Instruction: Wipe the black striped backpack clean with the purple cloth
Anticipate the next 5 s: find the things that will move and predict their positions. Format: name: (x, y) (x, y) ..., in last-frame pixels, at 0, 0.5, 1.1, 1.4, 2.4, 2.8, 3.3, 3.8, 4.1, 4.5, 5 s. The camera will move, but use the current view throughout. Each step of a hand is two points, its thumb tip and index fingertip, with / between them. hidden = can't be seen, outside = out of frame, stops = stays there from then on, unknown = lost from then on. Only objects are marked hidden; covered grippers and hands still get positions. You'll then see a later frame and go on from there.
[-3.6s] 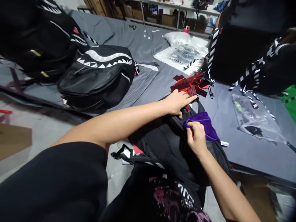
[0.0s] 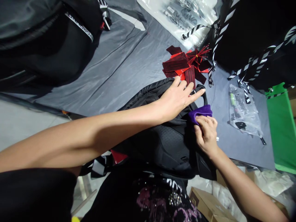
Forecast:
purple cloth: (201, 113) (195, 107) (197, 108) (198, 108) (196, 104) (200, 109) (198, 137) (186, 122) (184, 121) stops
black backpack with striped straps: (166, 136) (164, 136) (166, 135) (165, 135) (163, 133) (166, 135) (176, 179) (165, 158) (162, 158) (160, 158) (159, 159)
left hand: (184, 106)/(205, 89) (187, 100)/(203, 88) (184, 99)/(199, 84) (183, 100)/(198, 83) (185, 99)/(198, 84) (183, 103)/(199, 84) (143, 136)/(175, 97) (140, 113)/(158, 89) (139, 110)/(157, 89) (134, 113)/(151, 84) (130, 110)/(152, 86)
right hand: (197, 127)/(194, 120) (182, 124)/(180, 118) (176, 131)/(176, 117) (175, 127)/(176, 116) (178, 125)/(177, 116) (176, 123)/(178, 117) (159, 159)/(163, 150) (153, 133)/(159, 131) (149, 132)/(153, 129) (143, 133)/(146, 122) (145, 132)/(148, 122)

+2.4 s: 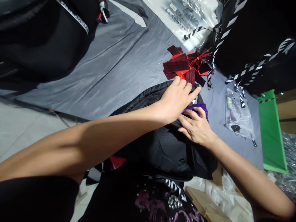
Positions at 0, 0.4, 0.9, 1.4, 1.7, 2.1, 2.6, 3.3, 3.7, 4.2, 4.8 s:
purple cloth: (198, 109) (201, 114) (201, 144) (188, 127) (186, 126) (186, 125) (185, 126) (181, 122) (180, 123) (178, 126) (175, 124)
black backpack with striped straps: (164, 137) (167, 139) (178, 187) (164, 163) (162, 163) (160, 163) (159, 164) (154, 160) (154, 161) (150, 162) (148, 161)
left hand: (187, 103)/(200, 89) (185, 107)/(201, 90) (145, 142)/(182, 105) (141, 116)/(162, 92) (140, 113)/(161, 93) (134, 116)/(154, 87) (131, 113)/(155, 89) (136, 109)/(153, 85) stops
right hand: (179, 130)/(178, 120) (177, 128)/(178, 121) (162, 166)/(164, 156) (154, 138)/(159, 135) (150, 136)/(154, 133) (143, 137)/(147, 125) (146, 136)/(148, 126) (137, 140)/(142, 124) (137, 135)/(145, 124) (133, 134)/(144, 127) (130, 138)/(140, 124)

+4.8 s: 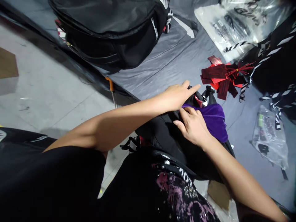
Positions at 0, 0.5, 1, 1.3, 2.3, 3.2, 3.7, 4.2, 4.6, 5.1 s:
purple cloth: (214, 120) (213, 113) (211, 111) (210, 111) (212, 112) (215, 113) (216, 115) (217, 117) (214, 118) (214, 118)
black backpack with striped straps: (183, 143) (181, 138) (178, 135) (178, 135) (180, 136) (179, 133) stops
left hand: (183, 100)/(200, 86) (182, 103)/(201, 85) (183, 103)/(200, 85) (183, 103)/(200, 86) (183, 99)/(201, 87) (182, 97)/(200, 87) (181, 98)/(200, 87) (186, 105)/(201, 87) (184, 105)/(201, 86) (182, 102)/(200, 86)
right hand: (174, 121)/(179, 114) (181, 126)/(182, 114) (179, 128)/(181, 110) (178, 127)/(180, 108) (179, 125)/(181, 110) (184, 127)/(188, 115) (178, 124)/(183, 113) (178, 120)/(184, 115) (174, 120)/(181, 113) (176, 120)/(181, 110)

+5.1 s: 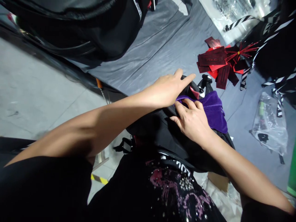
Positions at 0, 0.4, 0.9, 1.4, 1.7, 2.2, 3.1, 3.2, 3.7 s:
purple cloth: (213, 110) (211, 107) (212, 109) (233, 104) stops
black backpack with striped straps: (173, 129) (176, 130) (181, 132) (188, 139) (195, 137) (186, 138) (197, 149) (193, 148) (189, 140)
left hand: (176, 96)/(195, 76) (176, 95)/(195, 75) (177, 98)/(195, 72) (185, 104)/(198, 75) (190, 101)/(205, 75) (188, 97)/(193, 79) (185, 110)/(188, 94) (187, 118)/(190, 107) (172, 117)/(164, 82)
right hand: (170, 117)/(175, 105) (196, 119)/(193, 111) (225, 114)/(220, 107) (271, 126)/(270, 120) (260, 140)/(265, 140) (256, 143)/(252, 142) (206, 115)/(200, 113) (200, 117)/(194, 115) (192, 112)/(188, 114)

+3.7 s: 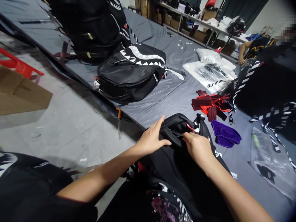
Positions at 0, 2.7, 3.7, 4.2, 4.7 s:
black backpack with striped straps: (183, 162) outside hidden hidden hidden
black shark-tooth backpack with striped straps: (131, 73) hidden (130, 74) (154, 78) (185, 128)
left hand: (170, 140)/(165, 116) outside (154, 81)/(149, 76) (142, 63)/(138, 65) (130, 148)/(133, 136)
right hand: (185, 137)/(182, 139) (289, 192)/(286, 187) unknown

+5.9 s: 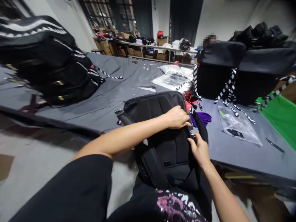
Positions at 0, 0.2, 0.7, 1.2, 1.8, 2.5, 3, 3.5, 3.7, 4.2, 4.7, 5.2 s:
purple cloth: (202, 118) (202, 118) (202, 118) (198, 119) (198, 119) (223, 139) (220, 144) (201, 136) (198, 131) (191, 125) (191, 125) (192, 128)
black shark-tooth backpack with striped straps: (164, 141) (157, 138) (163, 137) (162, 133) (167, 120) (167, 129) (163, 136) (157, 130) (158, 124) (157, 121) stops
left hand: (191, 127)/(183, 121) (186, 124)/(178, 119) (182, 124)/(177, 123) (181, 121)/(177, 121) (180, 120)/(178, 121) (180, 121)/(177, 122) (184, 124)/(178, 123) (183, 126)/(181, 127) stops
right hand: (189, 138)/(190, 135) (189, 141)/(189, 136) (196, 140)/(196, 133) (207, 121)/(204, 117) (206, 122)/(204, 123) (235, 128)/(233, 134) (237, 138)/(232, 137) (197, 134)/(196, 133) (200, 131)/(199, 132) (187, 129)/(187, 127) (186, 130)/(187, 128) (190, 133)/(191, 128)

